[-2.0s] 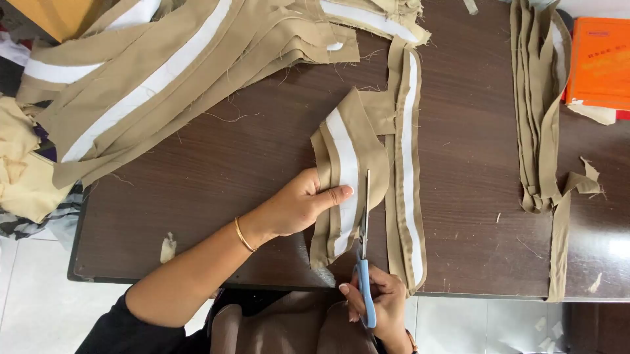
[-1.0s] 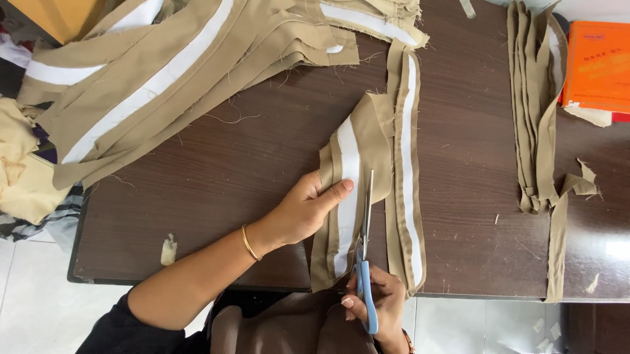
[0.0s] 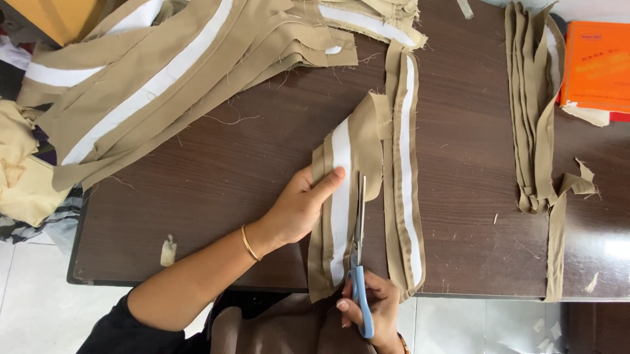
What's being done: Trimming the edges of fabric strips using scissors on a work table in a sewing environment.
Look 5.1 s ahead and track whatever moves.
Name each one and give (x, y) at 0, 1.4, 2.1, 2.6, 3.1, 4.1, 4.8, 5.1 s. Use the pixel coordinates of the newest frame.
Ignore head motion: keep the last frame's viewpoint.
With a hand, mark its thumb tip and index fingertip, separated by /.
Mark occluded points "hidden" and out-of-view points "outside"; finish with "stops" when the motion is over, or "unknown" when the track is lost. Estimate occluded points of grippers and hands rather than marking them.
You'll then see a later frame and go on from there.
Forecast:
blue-handled scissors: (358, 260) (366, 246) (364, 246) (363, 255) (363, 249) (358, 258) (360, 249) (359, 248)
tan fabric strip with white stripe: (342, 192) (348, 194) (349, 197) (345, 205) (345, 206) (340, 211) (341, 216) (341, 217)
left hand: (342, 170)/(358, 157) (351, 182)/(326, 203) (352, 186)/(348, 202) (349, 180)/(327, 202) (351, 183)/(328, 203) (342, 171)/(325, 197) (345, 179)/(327, 201) (346, 179)/(326, 203)
right hand: (336, 299)/(345, 299) (342, 283)/(354, 290) (340, 281)/(352, 292) (341, 296)/(350, 296) (337, 284)/(348, 292) (335, 299)/(344, 297) (332, 284)/(344, 292) (331, 281)/(345, 294)

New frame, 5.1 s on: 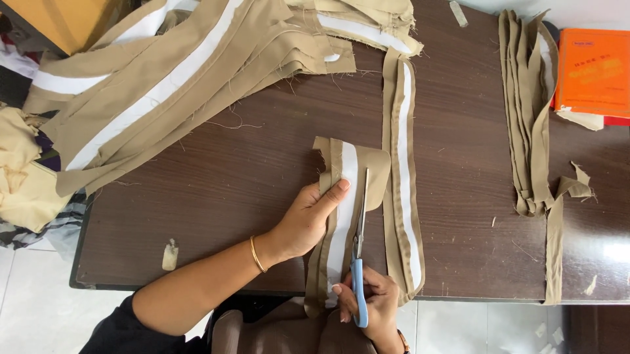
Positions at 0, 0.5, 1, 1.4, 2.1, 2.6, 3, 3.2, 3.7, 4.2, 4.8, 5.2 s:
blue-handled scissors: (358, 252) (353, 263) (356, 254) (353, 252) (354, 260) (352, 255) (350, 256) (347, 259) (352, 254) stops
tan fabric strip with white stripe: (341, 221) (334, 221) (336, 225) (334, 225) (332, 230) (328, 232) (324, 234) (319, 234) (321, 237) (317, 241) (313, 248) (310, 249)
left hand: (345, 184)/(326, 207) (335, 172)/(318, 198) (341, 180)/(326, 206) (340, 180)/(327, 206) (335, 173)/(323, 198) (336, 175)/(325, 199) (334, 174)/(322, 199) (325, 163)/(341, 148) (332, 173)/(353, 167) (334, 175)/(326, 195) (336, 173)/(328, 199) (336, 174)/(333, 197)
right hand: (331, 285)/(345, 298) (331, 306)/(342, 304) (331, 292)/(340, 294) (327, 286)/(340, 297) (330, 303)/(341, 298) (327, 289)/(340, 298) (322, 290)/(340, 302) (320, 296)/(338, 305) (324, 290)/(340, 295) (321, 289)/(336, 301) (328, 299)/(340, 293) (325, 285)/(339, 297)

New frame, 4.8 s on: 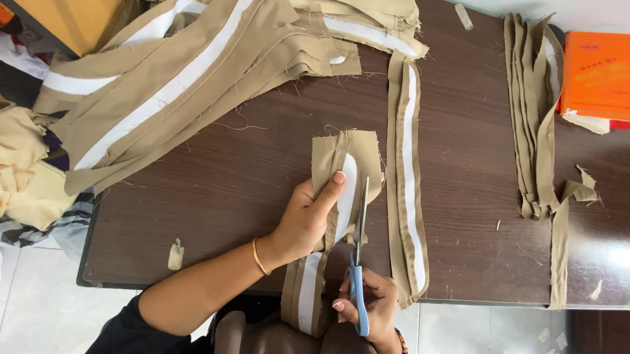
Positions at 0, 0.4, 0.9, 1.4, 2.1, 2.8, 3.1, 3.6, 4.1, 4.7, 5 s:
blue-handled scissors: (356, 259) (355, 257) (354, 262) (361, 253) (364, 253) (374, 259) (381, 259) (382, 255) (386, 257) (389, 264) (392, 265)
tan fabric strip with white stripe: (317, 251) (314, 252) (313, 256) (309, 261) stops
left hand: (341, 177)/(332, 203) (340, 178)/(338, 201) (343, 180)/(331, 206) (349, 187)/(328, 211) (352, 189)/(331, 210) (356, 194)/(342, 218) (361, 202)/(339, 225) (360, 201)/(342, 223) (362, 201)/(353, 222) (358, 195)/(382, 175) (362, 202)/(385, 186)
right hand: (331, 302)/(343, 296) (328, 288)/(343, 300) (327, 304)/(338, 299) (334, 292)/(342, 287) (337, 284)/(350, 296) (349, 290)/(365, 304) (357, 302)/(364, 297) (355, 288)/(368, 299) (362, 292)/(376, 301) (384, 325)/(378, 305) (387, 322)/(383, 303)

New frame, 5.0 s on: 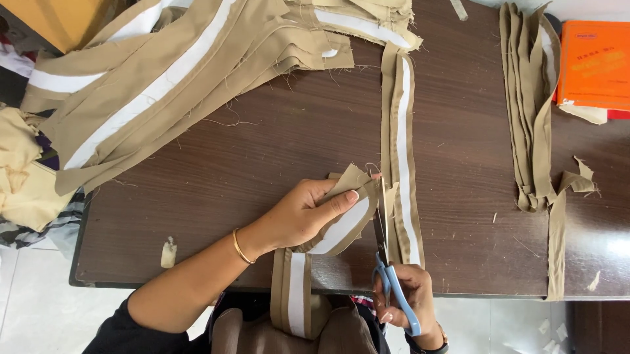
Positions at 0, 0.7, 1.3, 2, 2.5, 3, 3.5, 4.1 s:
blue-handled scissors: (386, 259) (386, 258) (386, 259) (387, 264) (385, 264) (385, 264) (380, 260) (363, 285)
tan fabric strip with white stripe: (299, 256) (299, 255) (297, 254) (294, 254) (294, 254) (294, 255) (294, 253) (187, 244)
tan fabric offcut: hidden hidden hidden (338, 185) (338, 185) (338, 185) (338, 185) (321, 236)
left hand: (353, 196)/(377, 180) (353, 199)/(332, 221) (350, 205)/(315, 219) (349, 217)/(314, 224) (348, 218)/(319, 226) (351, 222)/(316, 226) (350, 219)/(319, 227) (166, 135)/(183, 124)
right hand: (381, 316)/(378, 297) (371, 297)/(382, 301) (370, 299)/(388, 305) (381, 315)/(387, 301) (369, 302)/(388, 305) (377, 318)/(382, 302) (361, 303)/(381, 303) (357, 321)/(363, 312)

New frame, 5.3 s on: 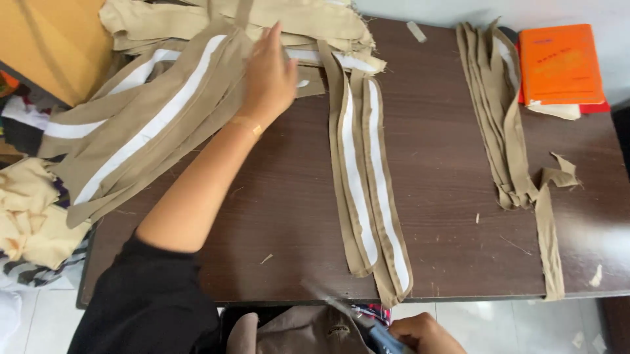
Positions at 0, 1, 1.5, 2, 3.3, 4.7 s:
blue-handled scissors: (356, 317) hidden hidden (438, 247) (414, 272) (362, 272)
tan fabric strip with white stripe: (162, 120) (143, 121) (123, 133) (135, 132) hidden (238, 130)
left hand: (292, 58)/(276, 26) (56, 198)/(45, 202) (23, 190)/(23, 186) (58, 217)/(40, 228) unknown

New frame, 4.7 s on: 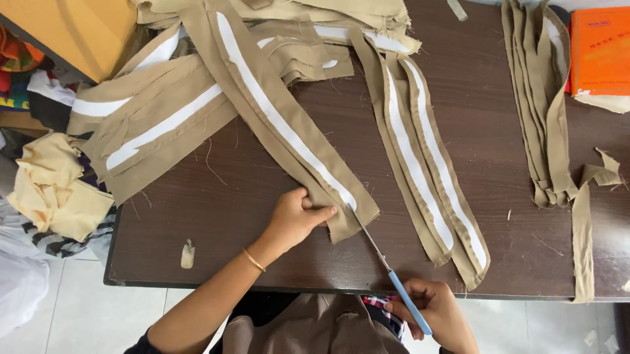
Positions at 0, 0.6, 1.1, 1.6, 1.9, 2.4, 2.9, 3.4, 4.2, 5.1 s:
blue-handled scissors: (388, 267) (411, 258) (385, 258) (373, 248) (371, 246) (370, 247) (367, 248) (379, 246) stops
left hand: (335, 211)/(324, 206) (356, 163)/(361, 168) (349, 152)/(357, 137) (351, 155)/(346, 172) (354, 154)/(340, 177) (353, 155)/(339, 177) (351, 155)/(350, 167) (365, 164)/(353, 181) (364, 167)/(366, 176) (364, 167)/(358, 181)
right hand: (383, 306)/(401, 314) (393, 298)/(408, 299) (364, 303)/(367, 285) (348, 291)/(355, 273) (345, 283)/(353, 274) (343, 276)/(353, 280) (339, 274)/(351, 288) (352, 283)/(360, 279) (351, 269)/(360, 282) (349, 271)/(360, 281)

